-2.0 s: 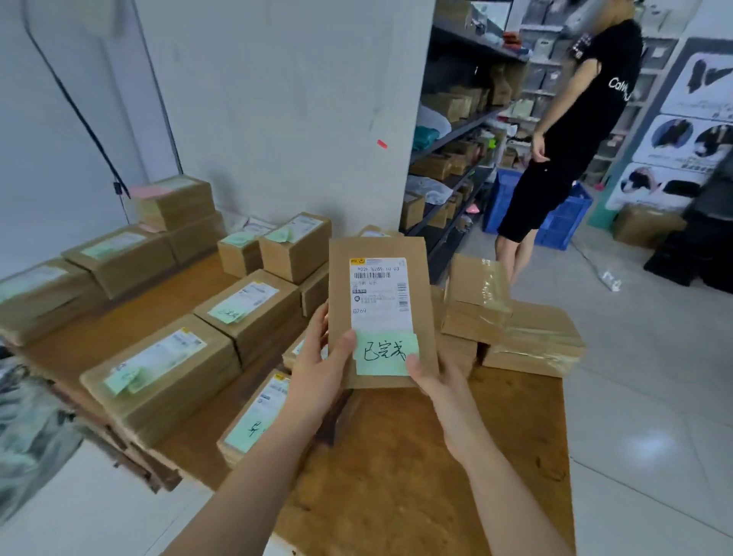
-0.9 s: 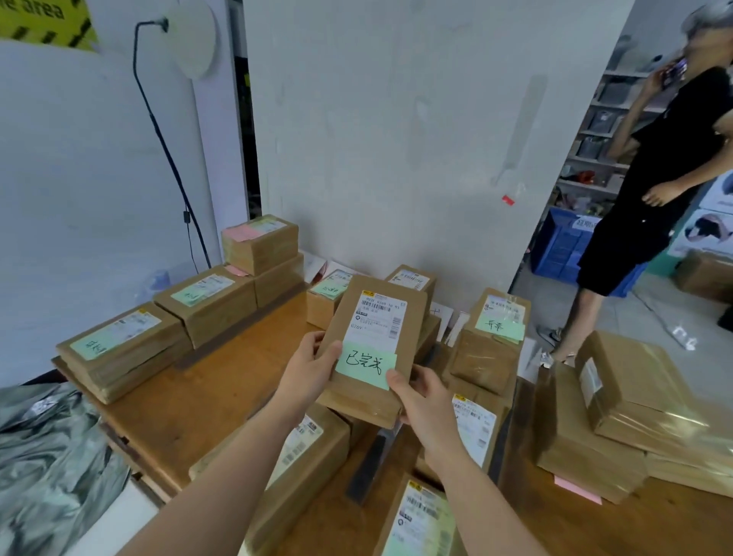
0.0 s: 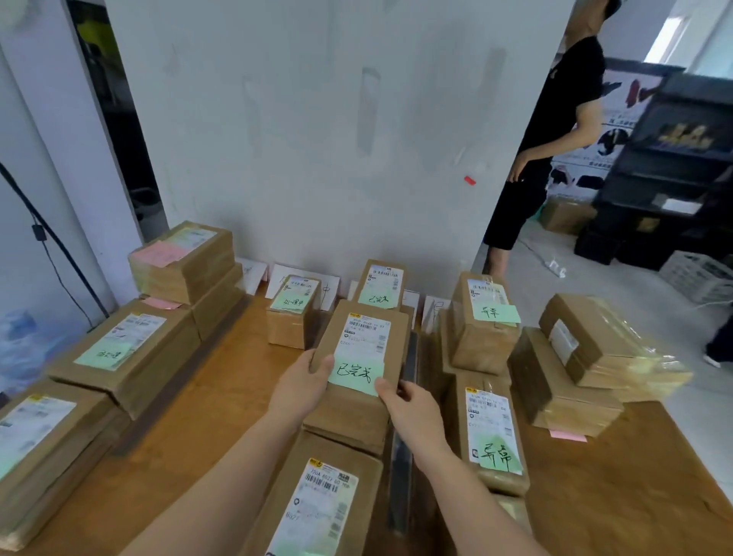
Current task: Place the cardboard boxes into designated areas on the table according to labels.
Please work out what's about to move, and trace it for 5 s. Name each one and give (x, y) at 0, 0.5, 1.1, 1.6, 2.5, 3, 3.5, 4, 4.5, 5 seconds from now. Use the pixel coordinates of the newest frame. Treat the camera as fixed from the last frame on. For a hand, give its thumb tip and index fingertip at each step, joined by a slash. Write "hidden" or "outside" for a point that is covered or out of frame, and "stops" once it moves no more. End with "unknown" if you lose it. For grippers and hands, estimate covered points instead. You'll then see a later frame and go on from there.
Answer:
large cardboard box with green 已完成 note: (357, 373) (359, 369) (334, 359) stops
cardboard box with green 处理中 note and wraparound label: (596, 342) (596, 342) (596, 342) (596, 342) (611, 337) (683, 352) (674, 369) (677, 394) (609, 428) (463, 471)
left hand: (332, 352)/(316, 347) (379, 336)/(369, 307) (561, 362)/(552, 334) (634, 391)/(624, 365) (610, 348)/(601, 333) (673, 308)/(654, 292) (697, 351)/(607, 331) (685, 422)/(607, 374) (632, 464)/(522, 416) outside/(401, 514)
right hand: (378, 379)/(381, 382) (429, 364)/(446, 341) (624, 387)/(633, 363) (695, 415)/(702, 375) (623, 381)/(656, 330) (695, 362)/(723, 342) outside/(712, 381) outside/(708, 377) (686, 450)/(633, 414) outside/(479, 417)

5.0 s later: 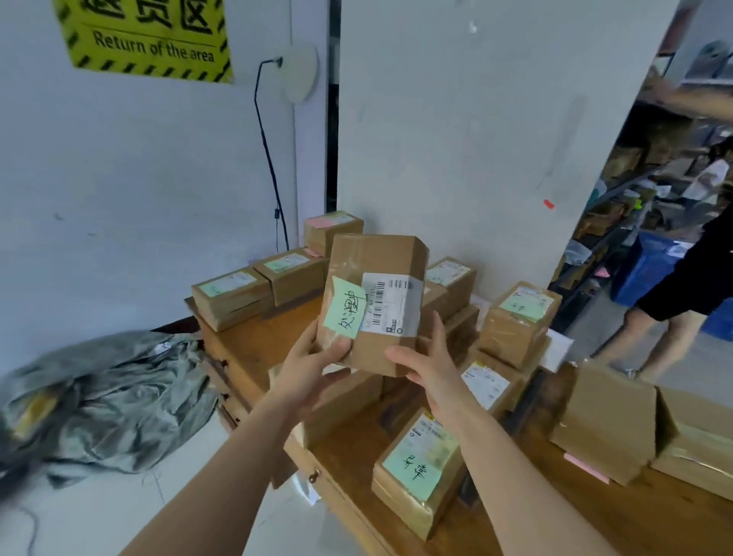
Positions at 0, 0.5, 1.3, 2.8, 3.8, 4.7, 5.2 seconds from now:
cardboard box with green 处理中 note and wraparound label: (373, 304) (270, 299) (292, 243) (340, 286) stops
left hand: (353, 345)/(342, 319) (238, 331)/(235, 298) (269, 250)/(263, 259) (329, 283)/(331, 271) (342, 258)/(352, 242) (436, 347)/(456, 321) (546, 411)/(565, 393)
right hand: (376, 343)/(417, 313) (299, 270)/(299, 286) (313, 228)/(329, 231) (344, 289)/(362, 293) (341, 258)/(359, 245) (472, 396)/(510, 383) (585, 473)/(635, 457)

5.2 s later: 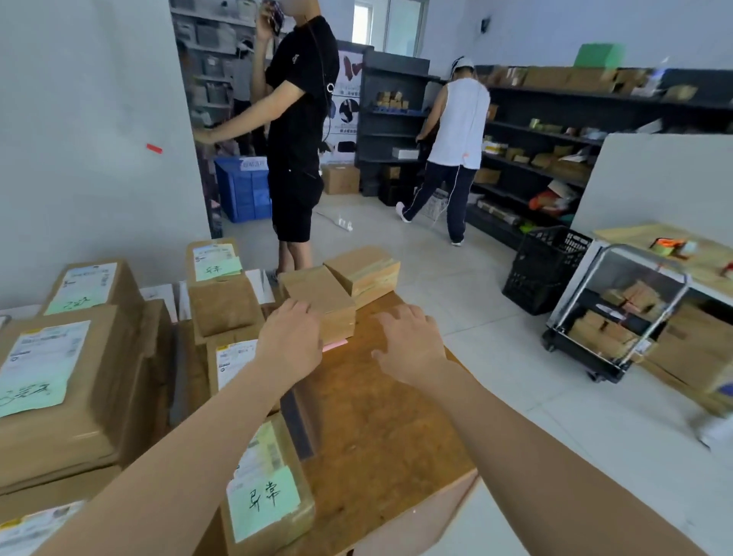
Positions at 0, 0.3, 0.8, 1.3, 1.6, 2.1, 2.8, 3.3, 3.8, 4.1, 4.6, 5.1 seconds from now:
cardboard box with pink 待处理 note: (318, 302) (318, 302) (318, 302) (328, 298) (339, 306) (362, 316) (373, 306) (338, 315) (199, 439) outside hidden hidden
left hand: (320, 334)/(317, 310) (339, 319)/(338, 301) (322, 331)/(320, 310) (330, 320)/(310, 302) (359, 318)/(348, 301) (343, 325)/(327, 314) (379, 330)/(349, 332) (347, 359)/(321, 355) outside/(153, 547) outside unknown
right hand: (371, 348)/(378, 313) (379, 324)/(386, 299) (363, 320)/(365, 303) (344, 315)/(350, 289) (367, 291)/(363, 316) (386, 315)/(390, 326) (414, 300)/(405, 309) (397, 324)/(370, 306) (321, 416)/(262, 375) outside/(55, 491) unknown

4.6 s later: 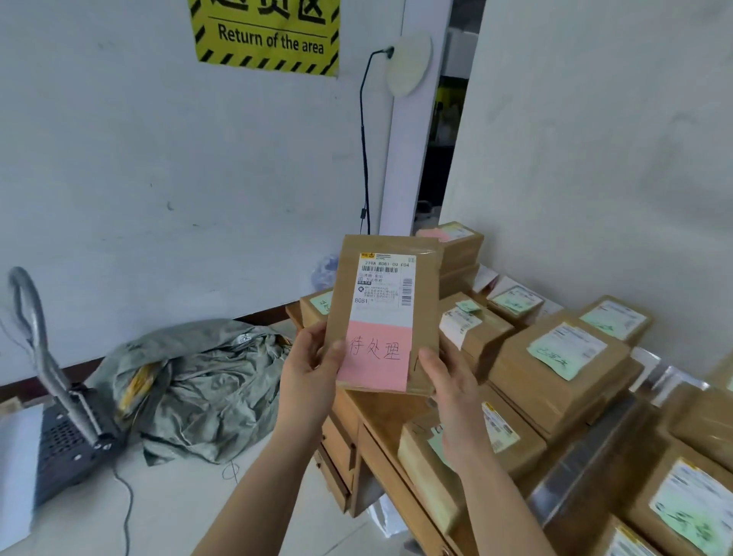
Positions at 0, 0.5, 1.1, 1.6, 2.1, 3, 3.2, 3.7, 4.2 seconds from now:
cardboard box with pink 待处理 note: (386, 315) (374, 257) (388, 245) (389, 248) (389, 249) (387, 248) (387, 248) (387, 248) hidden
left hand: (338, 340)/(336, 320) (341, 270)/(342, 258) (364, 241)/(367, 237) (371, 244)/(376, 241) (377, 242)/(381, 243) (439, 257)/(456, 239) (464, 288)/(486, 270) (579, 407)/(615, 379) outside
right hand: (415, 346)/(425, 323) (395, 275)/(402, 267) (399, 254)/(405, 255) (397, 257)/(402, 261) (400, 256)/(409, 260) (458, 289)/(491, 275) (492, 332)/(533, 318) (617, 495)/(692, 491) outside

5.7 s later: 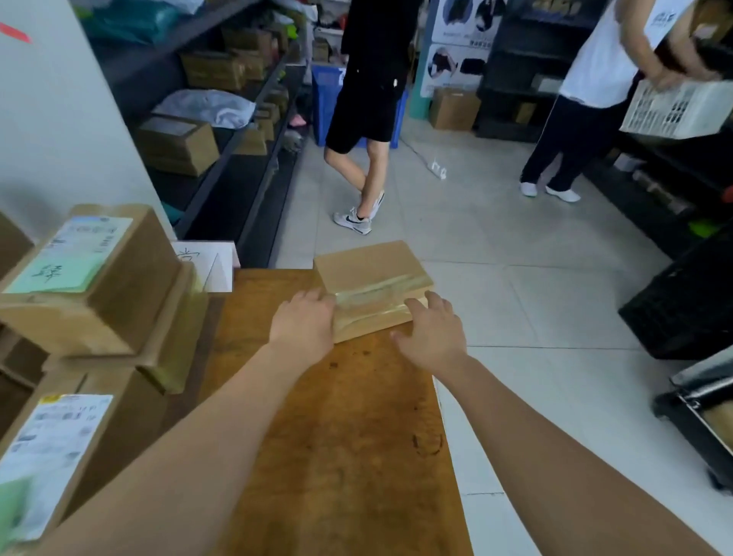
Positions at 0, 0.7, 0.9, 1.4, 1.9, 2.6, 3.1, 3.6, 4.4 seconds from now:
taped cardboard box with green 处理中 note and black scribble: (372, 289) (362, 302) (353, 321) (328, 357) (334, 407) (320, 463) (216, 490) outside hidden
left hand: (328, 321)/(331, 298) (321, 322)/(313, 299) (301, 310)/(287, 305) (265, 344)/(252, 339) (276, 399)/(262, 394) (263, 492)/(271, 468) outside/(81, 545) unknown
right hand: (393, 327)/(408, 295) (401, 318)/(415, 278) (393, 306)/(420, 269) (360, 385)/(376, 316) (343, 353)/(367, 303) (337, 497)/(381, 470) outside/(276, 534) outside unknown

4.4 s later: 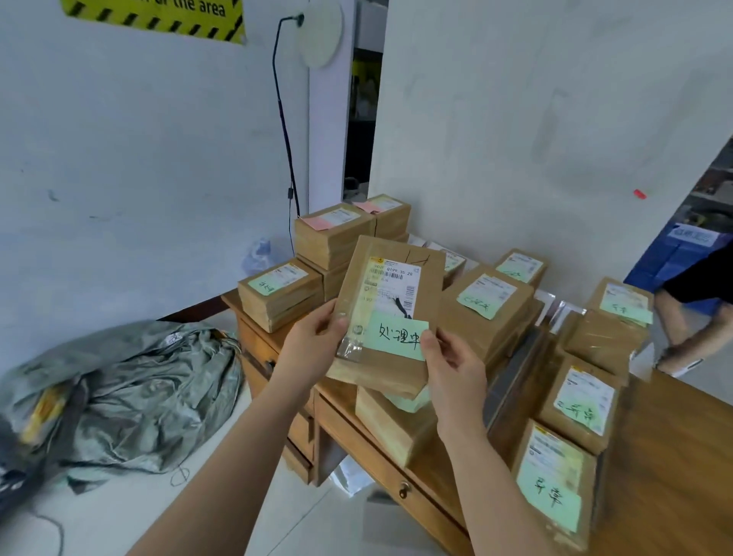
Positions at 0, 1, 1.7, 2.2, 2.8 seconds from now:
taped cardboard box with green 处理中 note and black scribble: (387, 315) (360, 290) (357, 312) (358, 315) (352, 309)
left hand: (345, 314)/(348, 294) (334, 277)/(344, 276) (337, 297)/(343, 295) (340, 301)/(345, 299) (345, 301)/(354, 291)
right hand: (426, 332)/(424, 328) (384, 293)/(385, 297) (375, 318)/(386, 319) (371, 327)/(383, 323) (365, 314)/(380, 307)

